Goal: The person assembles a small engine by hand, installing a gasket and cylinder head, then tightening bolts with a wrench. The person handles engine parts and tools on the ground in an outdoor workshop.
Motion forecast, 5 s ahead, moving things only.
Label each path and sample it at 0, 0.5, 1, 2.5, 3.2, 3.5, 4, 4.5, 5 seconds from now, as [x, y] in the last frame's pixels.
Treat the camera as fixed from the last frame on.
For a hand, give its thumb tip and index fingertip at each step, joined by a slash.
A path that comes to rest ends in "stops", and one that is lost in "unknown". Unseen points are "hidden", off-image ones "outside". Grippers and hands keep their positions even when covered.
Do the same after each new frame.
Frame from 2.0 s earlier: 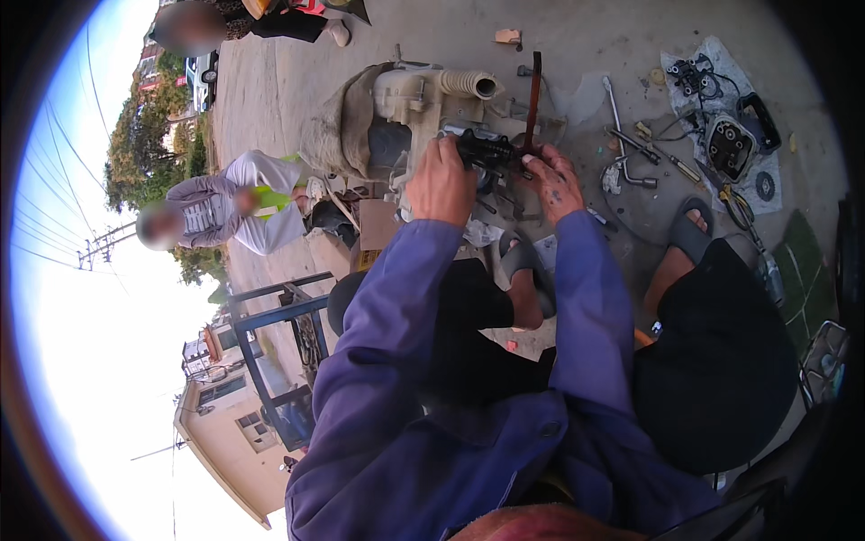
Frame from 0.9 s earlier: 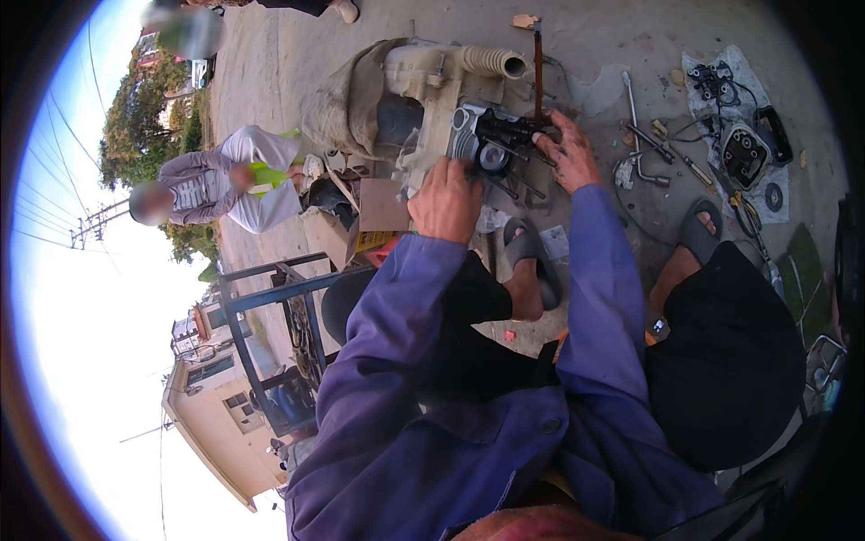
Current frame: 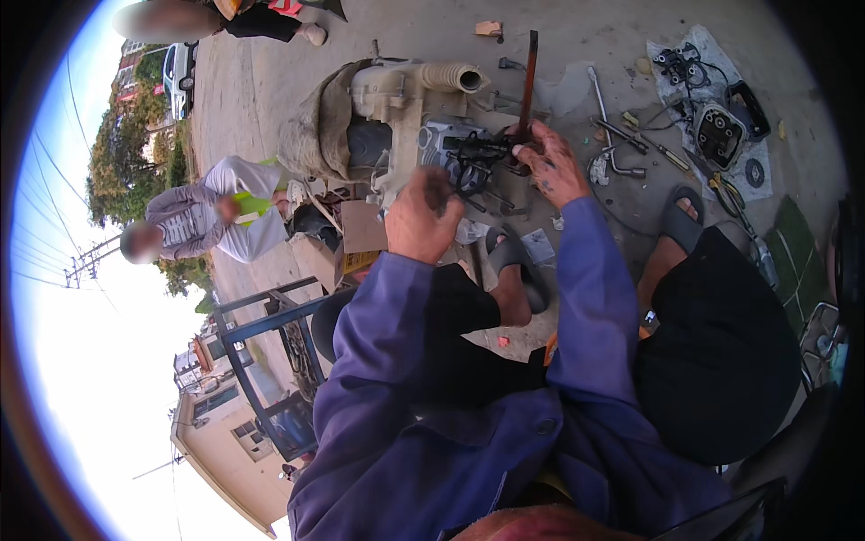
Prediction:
black head gasket: [472, 165] [485, 173] [499, 178] stops
reddish-brown chain guide strip: [528, 84] [545, 96] [556, 93] [548, 112] [523, 152] [502, 146] [479, 144] stops
dark timing chain: [497, 145] [506, 155] [518, 152] hidden hidden hidden hidden hidden hidden
left hand: [459, 198]/[445, 181] [470, 183]/[462, 177] [449, 145]/[448, 140] [475, 134]/[503, 128] [452, 133]/[462, 119] [434, 143]/[437, 127] [429, 146]/[428, 131] [426, 148]/[429, 135] [426, 149]/[430, 139]
right hand: [520, 151]/[513, 136] [530, 147]/[523, 132] [542, 152]/[531, 139] [582, 166]/[577, 149] [575, 165]/[574, 157] [561, 163]/[561, 152] [526, 156]/[531, 142] [523, 158]/[513, 149] [516, 150]/[506, 142]

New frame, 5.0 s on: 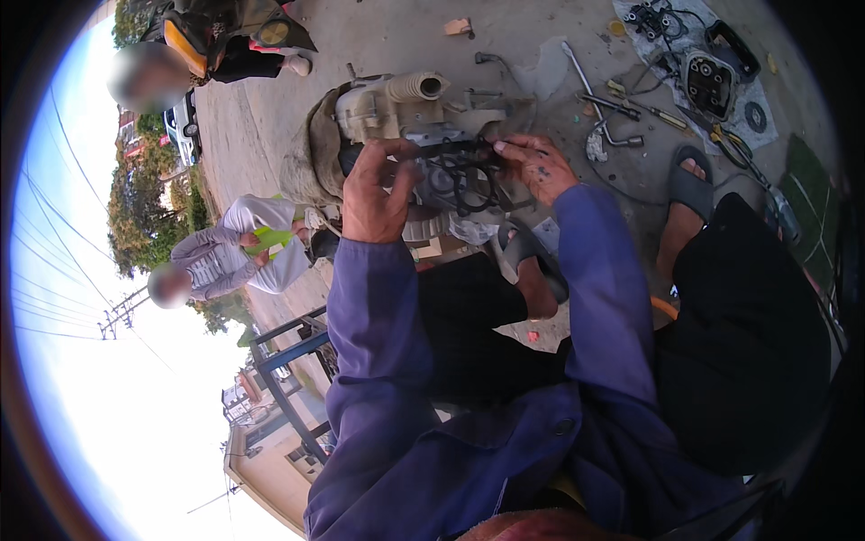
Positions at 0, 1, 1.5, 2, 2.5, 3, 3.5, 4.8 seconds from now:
reddish-brown chain guide strip: [453, 147] [454, 145] [455, 147] [456, 146] [473, 146] [480, 147] stops
left hand: [404, 164]/[406, 153] [402, 161]/[404, 148] [403, 164]/[403, 150] [410, 162]/[410, 147] [439, 141]/[442, 122] [460, 131]/[467, 128] [476, 124]/[484, 131] [451, 170]/[441, 152]
right hand: [500, 144]/[490, 138] [498, 146]/[486, 138] [492, 150]/[481, 143] [492, 149]/[483, 142] [519, 131]/[497, 130] [505, 147]/[494, 144] [505, 145]/[496, 136] [510, 152]/[500, 141]

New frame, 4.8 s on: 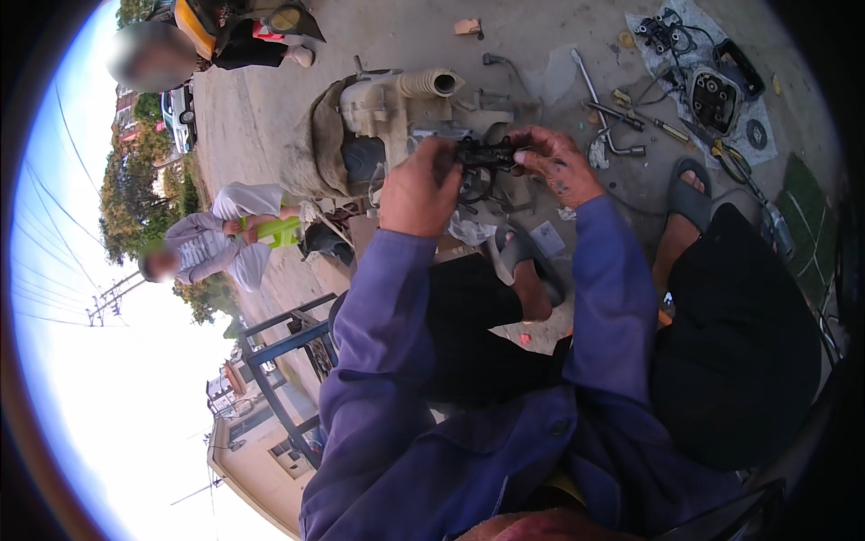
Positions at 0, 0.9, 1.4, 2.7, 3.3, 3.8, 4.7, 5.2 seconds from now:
black head gasket: [477, 177] [478, 176] [475, 175] [454, 164] stops
dark timing chain: [501, 160] [492, 157] [487, 154] [485, 148] [481, 142] [481, 147] stops
left hand: [458, 169]/[449, 150] [456, 184]/[442, 176] [456, 185]/[440, 179] [443, 179]/[426, 171] [443, 183]/[438, 149] [438, 175]/[437, 151] [439, 179]/[437, 153] [481, 225]/[472, 191]

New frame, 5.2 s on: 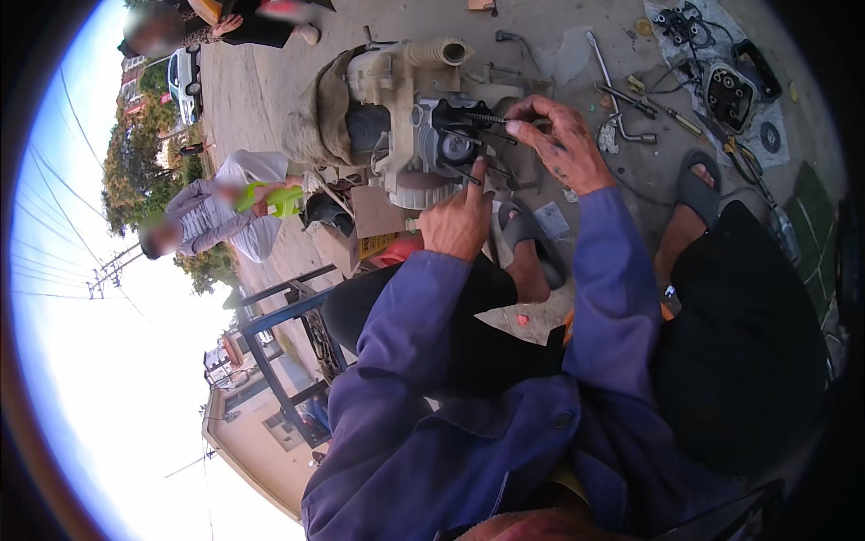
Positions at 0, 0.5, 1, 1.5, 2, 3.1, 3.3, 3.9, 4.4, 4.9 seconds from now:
dark timing chain: [485, 118] [490, 120] [489, 123] [492, 128] [501, 124] [473, 122] stops
left hand: [486, 199]/[478, 164] [479, 189]/[471, 154] [457, 201]/[449, 193] [425, 149]/[423, 136] [451, 130]/[458, 110] [384, 130]/[375, 106] [328, 138]/[305, 122] [277, 156]/[257, 153] [276, 244]/[252, 242] [270, 260]/[244, 262]
right hand: [512, 127]/[516, 122] [511, 132]/[516, 120] [510, 137]/[516, 123] [519, 141]/[524, 127] [529, 132]/[535, 125] [557, 92]/[561, 68] [585, 59]/[597, 14] unknown

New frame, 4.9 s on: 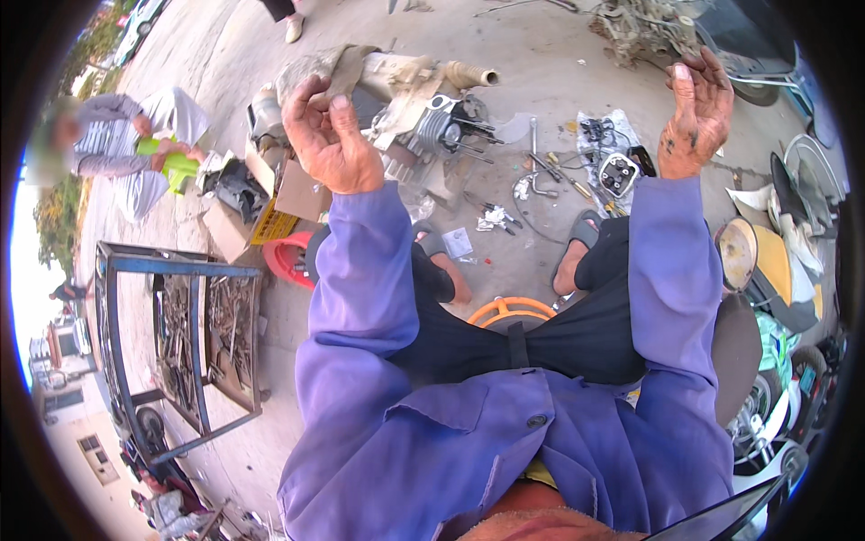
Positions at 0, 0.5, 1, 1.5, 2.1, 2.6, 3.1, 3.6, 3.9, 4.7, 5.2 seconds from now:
silver cylinder head: [616, 174] [616, 174] [616, 174] [620, 170] [631, 171] [641, 172] [622, 169] [548, 172] [535, 163] [540, 163] [541, 158]
left hand: [336, 100]/[305, 86] [362, 112]/[335, 94] [412, 108]/[384, 83] [423, 128]/[405, 93] [426, 137]/[401, 107] [511, 150]/[510, 109] [537, 171]/[533, 160] [528, 204]/[542, 192] [529, 202]/[527, 178] [529, 201]/[521, 178] [527, 189]/[524, 174]
right hand: [678, 69]/[701, 54] [728, 97]/[739, 94] [613, 134]/[657, 147] [596, 167]/[641, 163] [616, 172]/[654, 168] [622, 167]/[673, 157] [586, 190]/[663, 145] [538, 219]/[606, 115] [531, 210]/[584, 108] [536, 206]/[574, 123] [537, 194]/[565, 124]

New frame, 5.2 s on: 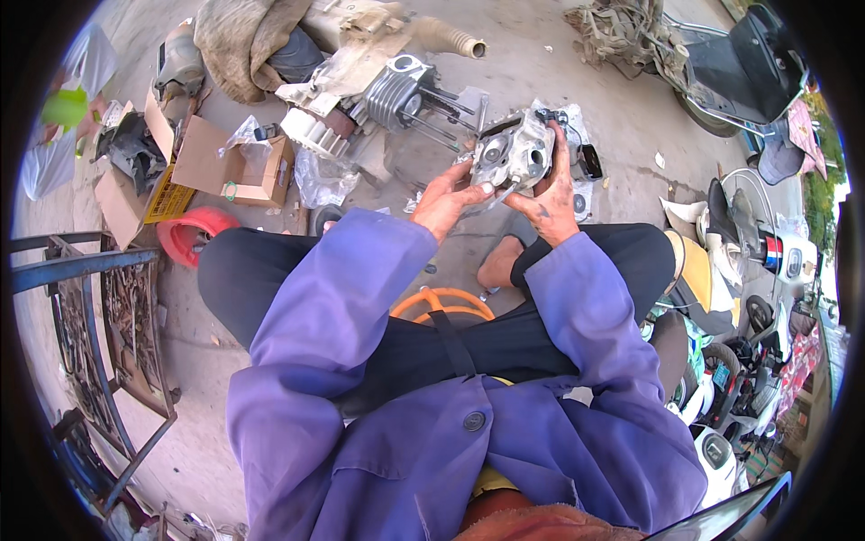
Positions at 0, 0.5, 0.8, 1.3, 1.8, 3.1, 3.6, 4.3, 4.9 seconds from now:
silver cylinder head: [514, 154] [508, 150] [504, 145] [503, 143] [502, 144] [503, 145] [505, 146] [498, 142] [492, 143]
left hand: [490, 187]/[480, 163] [484, 181]/[472, 163] [480, 177]/[472, 158] [473, 175]/[466, 159] [467, 176]/[463, 163] [468, 176]/[464, 164] [465, 178]/[463, 164] [455, 172]/[463, 163] [452, 172]/[462, 163]
right hand: [504, 197]/[549, 122] [498, 188]/[543, 116] [493, 185]/[541, 114] [485, 181]/[539, 111] [484, 184]/[534, 116] [485, 183]/[537, 112] [487, 183]/[542, 116] [472, 183]/[531, 110] [473, 184]/[522, 101]

